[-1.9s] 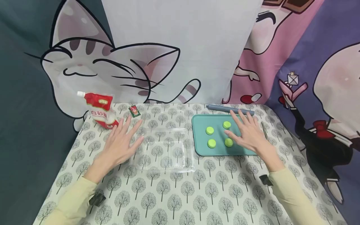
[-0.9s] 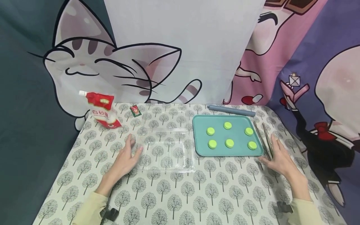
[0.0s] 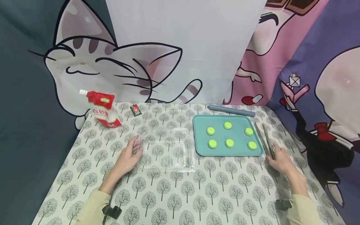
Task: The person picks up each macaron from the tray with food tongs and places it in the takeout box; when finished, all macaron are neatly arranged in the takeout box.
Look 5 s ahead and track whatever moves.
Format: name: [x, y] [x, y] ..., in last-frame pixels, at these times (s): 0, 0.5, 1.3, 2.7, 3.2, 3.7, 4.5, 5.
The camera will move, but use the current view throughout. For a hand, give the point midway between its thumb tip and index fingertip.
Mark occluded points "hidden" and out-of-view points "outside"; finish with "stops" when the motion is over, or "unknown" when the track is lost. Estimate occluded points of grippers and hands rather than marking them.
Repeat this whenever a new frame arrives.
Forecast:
metal food tongs: [265, 141] [270, 145] [268, 156] [260, 155] [239, 146] [207, 140] [171, 145] [171, 144]
green macaron: [252, 145] [252, 145] [252, 145] [243, 135] [219, 127] [188, 127] [152, 142] [152, 143]
right hand: [273, 150] [277, 154] [279, 168] [269, 165] [249, 154] [218, 148] [181, 149] [182, 149]

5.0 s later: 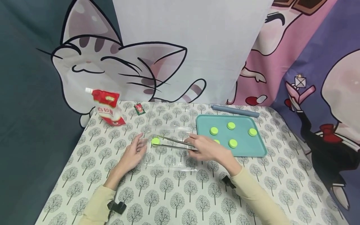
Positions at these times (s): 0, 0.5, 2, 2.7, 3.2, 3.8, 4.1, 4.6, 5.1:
metal food tongs: [175, 143] [196, 138] [266, 142] [267, 147] [266, 147] [261, 139] [253, 136] [233, 134] [209, 138]
green macaron: [253, 132] [253, 132] [253, 132] [253, 132] [253, 133] [246, 122] [235, 118] [213, 118] [187, 124]
right hand: [186, 148] [204, 145] [274, 152] [274, 155] [273, 155] [270, 148] [261, 145] [243, 144] [218, 146]

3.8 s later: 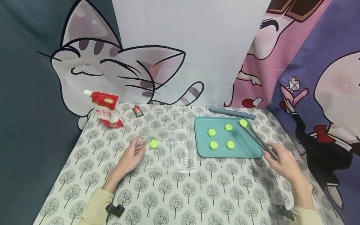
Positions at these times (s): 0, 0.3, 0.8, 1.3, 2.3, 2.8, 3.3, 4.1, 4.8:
metal food tongs: [258, 140] [250, 137] [231, 136] [207, 139] [184, 149] [196, 145] [225, 136] [242, 138] [242, 141]
green macaron: [243, 123] [233, 119] [211, 120] [186, 126] [168, 144] stops
right hand: [266, 149] [258, 146] [240, 145] [216, 147] [195, 155] [207, 153] [233, 145] [249, 145] [249, 147]

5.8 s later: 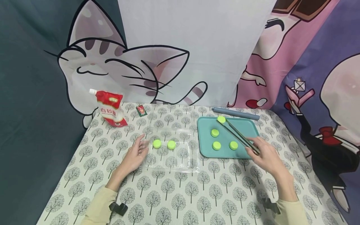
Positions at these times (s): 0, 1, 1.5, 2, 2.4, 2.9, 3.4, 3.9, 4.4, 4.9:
metal food tongs: [239, 136] [210, 149] [201, 148] [199, 147] [209, 145] [231, 148] [238, 155] [237, 157] [236, 150] [218, 146]
green macaron: [221, 119] [189, 140] [185, 145] stops
green macaron: [217, 146] [217, 146] [217, 146] [217, 146] [217, 146] [217, 146] [217, 146] [216, 146] [214, 137] [193, 133]
right hand: [247, 145] [221, 156] [214, 155] [212, 154] [220, 152] [241, 155] [246, 163] [246, 164] [245, 159] [227, 155]

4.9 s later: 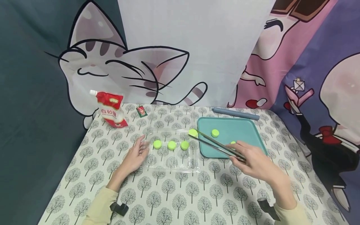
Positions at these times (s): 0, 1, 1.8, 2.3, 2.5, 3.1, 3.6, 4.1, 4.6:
metal food tongs: [218, 146] [179, 159] [201, 147] [227, 138] [230, 139] [232, 144] [232, 144] [227, 142] [207, 152]
green macaron: [193, 133] [157, 157] [157, 160] stops
green macaron: [215, 133] [215, 133] [215, 133] [215, 133] [215, 133] [216, 133] [214, 131] [205, 126] [182, 140]
right hand: [228, 154] [190, 163] [211, 155] [235, 147] [238, 148] [240, 152] [240, 152] [236, 150] [216, 158]

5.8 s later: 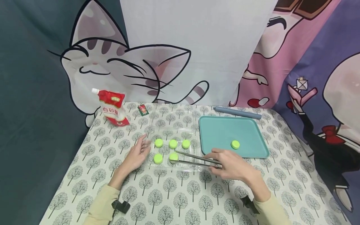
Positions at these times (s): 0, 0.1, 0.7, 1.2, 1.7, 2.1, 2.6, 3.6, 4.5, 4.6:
metal food tongs: [196, 159] [198, 159] [222, 149] [244, 151] [255, 158] [256, 159] [255, 158] [233, 151] [205, 153] [204, 154]
green macaron: [236, 144] [236, 144] [236, 144] [236, 144] [236, 144] [235, 144] [235, 144] [207, 138] [186, 153] [186, 154]
right hand: [207, 165] [210, 164] [233, 158] [253, 161] [263, 167] [264, 168] [263, 167] [241, 159] [216, 157] [216, 158]

